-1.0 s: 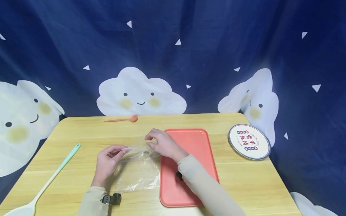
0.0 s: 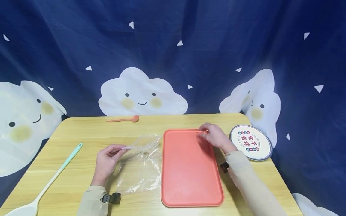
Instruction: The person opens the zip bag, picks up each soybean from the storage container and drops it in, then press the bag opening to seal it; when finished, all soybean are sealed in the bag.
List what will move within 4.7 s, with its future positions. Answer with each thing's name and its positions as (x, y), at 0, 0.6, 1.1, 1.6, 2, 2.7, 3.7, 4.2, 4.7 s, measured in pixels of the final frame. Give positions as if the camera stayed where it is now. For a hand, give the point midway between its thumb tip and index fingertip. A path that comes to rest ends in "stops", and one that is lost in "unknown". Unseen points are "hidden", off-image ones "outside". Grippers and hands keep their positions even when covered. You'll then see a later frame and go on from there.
soybean: hidden hidden hidden (198, 133) (187, 134) (155, 139) hidden hidden hidden
right hand: (198, 133) (202, 134) (204, 135) (198, 134) (185, 136) (154, 141) (151, 140) (175, 134) (195, 133)

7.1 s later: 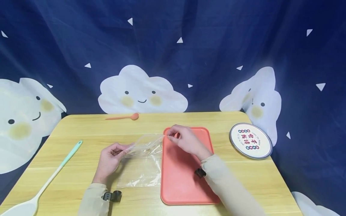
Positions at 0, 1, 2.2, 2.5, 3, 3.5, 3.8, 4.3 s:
soybean: (202, 129) (202, 129) (202, 129) hidden hidden hidden (196, 130) (179, 132)
right hand: (166, 137) (147, 138) (201, 131) (200, 131) (201, 132) (200, 132) (196, 131) (177, 134)

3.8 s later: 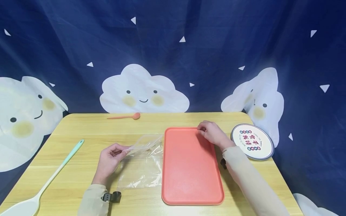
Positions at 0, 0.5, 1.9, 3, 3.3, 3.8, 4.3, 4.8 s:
clear plastic zip bag: (142, 164) (141, 164) (141, 164) (148, 157) (162, 167) (174, 155) (174, 157) (178, 158)
soybean: (198, 130) (181, 132) hidden hidden hidden hidden hidden hidden
left hand: (125, 152) (126, 153) (123, 149) (112, 142) (127, 144) (141, 141) (160, 139) (164, 143)
right hand: (197, 131) (179, 134) (157, 135) (177, 131) (188, 132) (202, 129) (186, 131) (167, 141)

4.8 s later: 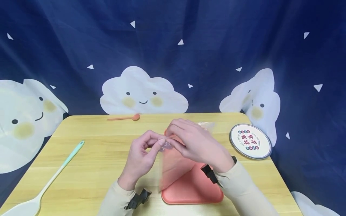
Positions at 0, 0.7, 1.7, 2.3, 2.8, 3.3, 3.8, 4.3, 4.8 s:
clear plastic zip bag: (177, 156) (176, 157) (168, 159) (167, 160) (166, 160) (166, 160) (159, 158) (141, 169) (136, 169)
left hand: (164, 142) (163, 144) (152, 144) (146, 143) (144, 141) (144, 140) (135, 139) (108, 143) (118, 137)
right hand: (166, 140) (167, 144) (181, 142) (190, 141) (195, 140) (198, 139) (192, 142) (175, 151) (157, 138)

